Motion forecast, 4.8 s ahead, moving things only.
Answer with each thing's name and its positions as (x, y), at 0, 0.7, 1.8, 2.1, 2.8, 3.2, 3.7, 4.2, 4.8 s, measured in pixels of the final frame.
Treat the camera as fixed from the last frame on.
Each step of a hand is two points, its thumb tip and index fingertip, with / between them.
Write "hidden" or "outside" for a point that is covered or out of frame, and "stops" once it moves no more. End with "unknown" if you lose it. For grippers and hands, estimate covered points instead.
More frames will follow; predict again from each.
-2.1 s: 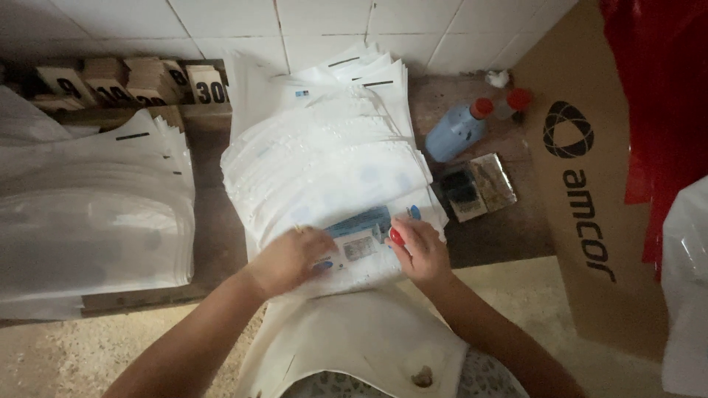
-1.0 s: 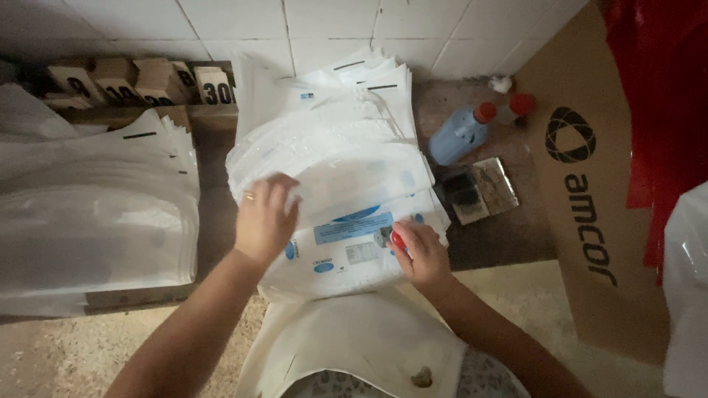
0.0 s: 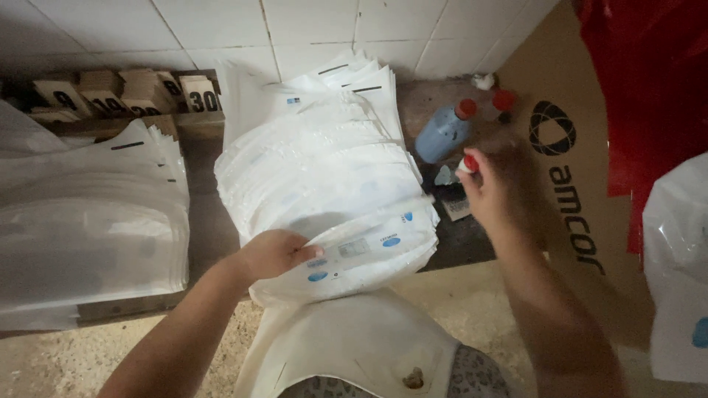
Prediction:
hand stamp with red and white handle: (457, 170) (379, 229) (381, 234) (430, 188) (460, 168) (417, 203) (423, 188) (443, 213) (379, 236)
white plastic bag with blue print: (348, 243) (335, 173) (329, 185) hidden hidden hidden hidden hidden hidden
white plastic bag with blue print: hidden (344, 242) (344, 242) (345, 240) (340, 207) (329, 176) (328, 178) hidden hidden
white plastic bag with blue print: hidden hidden hidden hidden hidden (347, 235) (348, 233) (348, 239) (331, 186)
left hand: (320, 249)/(304, 262) (296, 183)/(290, 164) (317, 292)/(332, 261) (310, 278)/(317, 270) (289, 217)/(287, 217) (280, 206)/(260, 173) (295, 261)/(302, 259) (308, 258)/(310, 251) (303, 226)/(304, 221)
right hand: (459, 176)/(468, 154) (380, 238)/(378, 214) (379, 240)/(380, 216) (438, 191)/(452, 164) (465, 172)/(476, 149) (430, 210)/(437, 180) (432, 194)/(444, 166) (453, 221)/(465, 190) (379, 245)/(383, 221)

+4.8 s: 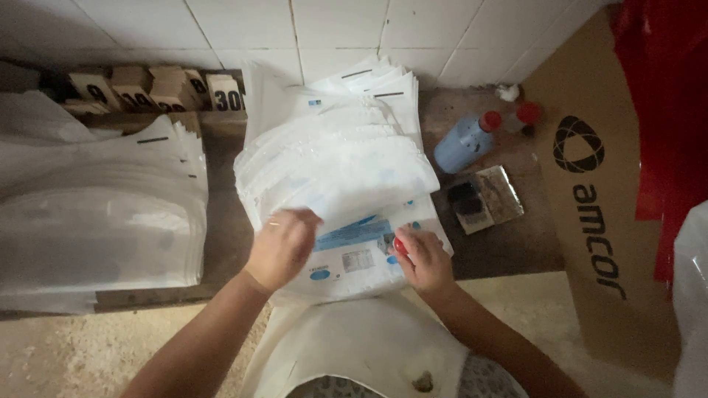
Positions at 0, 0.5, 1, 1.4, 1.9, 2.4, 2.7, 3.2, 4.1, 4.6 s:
hand stamp with red and white handle: (394, 244) (485, 182) (478, 182) (464, 200) (423, 224) (448, 250) (422, 250) (394, 254) (475, 188) (475, 183)
white plastic bag with blue print: (354, 248) (355, 248) (345, 184) (345, 185) hidden hidden hidden hidden hidden hidden
white plastic bag with blue print: hidden hidden (356, 247) (356, 247) (355, 249) (352, 218) (356, 239) (347, 196) hidden hidden
white plastic bag with blue print: hidden hidden hidden hidden hidden hidden hidden (353, 254) (355, 225) (349, 180)
left hand: (319, 230)/(320, 225) (314, 270)/(319, 267) (289, 204)/(286, 191) (326, 290)/(334, 251) (302, 279)/(318, 264) (306, 243)/(308, 233) (315, 250)/(313, 242) (293, 214)/(290, 198) (305, 232)/(307, 227) (319, 225)/(292, 174)
right hand: (393, 252)/(399, 229) (490, 185)/(505, 160) (481, 186)/(492, 165) (473, 205)/(485, 178) (428, 235)/(442, 205) (461, 260)/(476, 231) (426, 262)/(439, 234) (395, 261)/(398, 242) (483, 190)/(496, 169) (480, 189)/(492, 164)

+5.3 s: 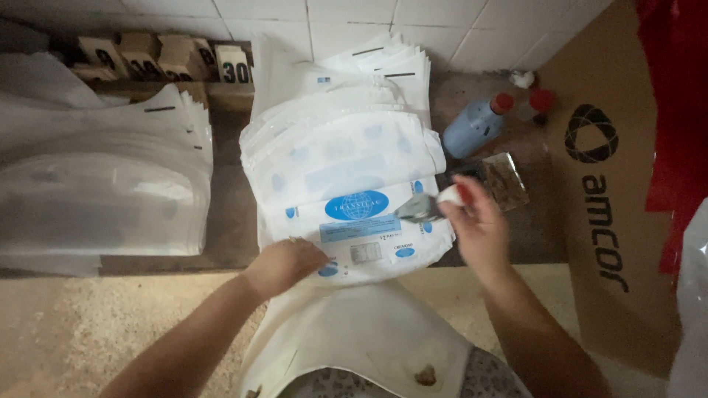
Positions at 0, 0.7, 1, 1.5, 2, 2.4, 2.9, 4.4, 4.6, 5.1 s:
hand stamp with red and white handle: (434, 202) (404, 221) (503, 180) (480, 174) (491, 167) (399, 235) (503, 166) (438, 199) (471, 216) (394, 235)
white plastic bag with blue print: (358, 232) (352, 167) hidden hidden hidden hidden hidden hidden hidden hidden
white plastic bag with blue print: hidden (358, 234) (362, 235) (363, 236) (352, 172) (348, 165) hidden hidden hidden hidden
white plastic bag with blue print: hidden hidden hidden hidden (362, 237) (362, 237) (356, 223) hidden hidden hidden
white plastic bag with blue print: hidden hidden hidden hidden hidden hidden hidden (355, 237) (355, 239) (351, 183)
left hand: (316, 268)/(327, 261) (311, 284)/(338, 261) (319, 269)/(329, 257) (323, 260)/(327, 257) (288, 183)/(284, 173) (304, 293)/(341, 263) (306, 224)/(312, 223) (319, 263)/(317, 259) (331, 259)/(318, 255) (307, 187)/(308, 169)
right hand: (443, 207)/(456, 181) (405, 227)/(413, 200) (515, 183)/(534, 162) (482, 178)/(495, 157) (500, 170)/(517, 148) (398, 244)/(404, 223) (510, 169)/(526, 147) (446, 208)/(462, 180) (480, 225)/(499, 193) (396, 246)/(401, 223)

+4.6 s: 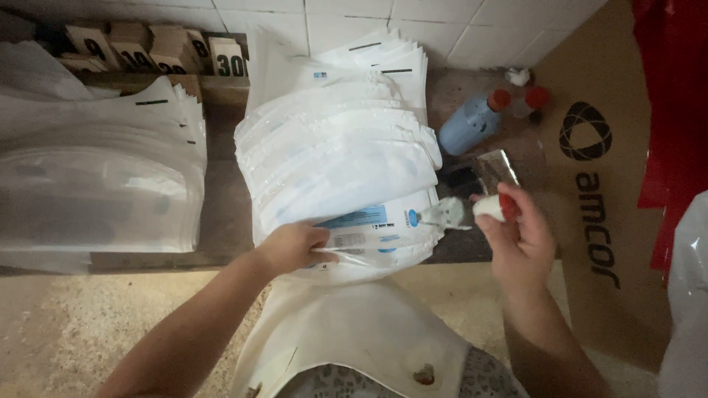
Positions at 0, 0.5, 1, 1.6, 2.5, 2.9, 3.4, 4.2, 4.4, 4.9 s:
hand stamp with red and white handle: (469, 211) (391, 230) (455, 201) (467, 228) (438, 187) (488, 171) (478, 172) (392, 221) (428, 201) (386, 236)
white plastic bag with blue print: (352, 234) (349, 178) (344, 185) hidden hidden hidden hidden hidden hidden hidden
white plastic bag with blue print: hidden (348, 233) (350, 233) (345, 186) hidden hidden hidden hidden hidden hidden
white plastic bag with blue print: hidden hidden hidden (349, 232) (343, 238) (353, 233) (355, 235) (347, 186) hidden hidden
white plastic bag with blue print: hidden hidden hidden hidden hidden hidden hidden (352, 235) (353, 234) (348, 196)
left hand: (328, 254)/(315, 250) (304, 182)/(306, 163) (317, 257)/(320, 255) (311, 255)/(316, 241) (368, 336)/(386, 324) (321, 280)/(329, 260) (317, 257)/(317, 251) (318, 278)/(332, 250) (323, 256)/(327, 251) (336, 244)/(339, 237)
right hand: (478, 220)/(498, 189) (394, 241)/(399, 218) (471, 207)/(486, 180) (481, 241)/(498, 214) (450, 191)/(461, 166) (495, 175)/(509, 154) (482, 175)/(492, 156) (390, 230)/(392, 204) (438, 209)/(451, 181) (384, 246)/(390, 225)

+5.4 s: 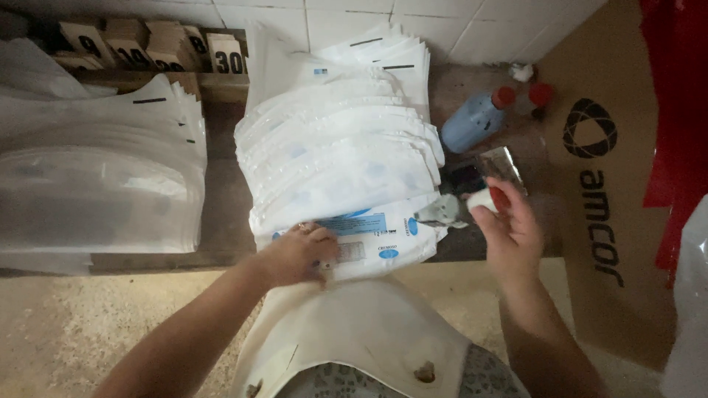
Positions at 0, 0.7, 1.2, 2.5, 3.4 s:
hand stamp with red and white handle: (462, 207) (468, 240) (384, 246) (477, 170) (432, 180)
white plastic bag with blue print: (354, 237) (353, 240) (346, 195) hidden hidden
white plastic bag with blue print: hidden hidden (351, 242) (345, 171) (337, 173)
left hand: (330, 281)/(337, 251) (314, 262)/(305, 253) (309, 284)/(328, 262) (280, 176)/(272, 162) (321, 263)/(327, 257)
right hand: (476, 210)/(489, 183) (485, 247)/(501, 221) (383, 250)/(387, 231) (482, 174)/(495, 152) (441, 182)/(452, 157)

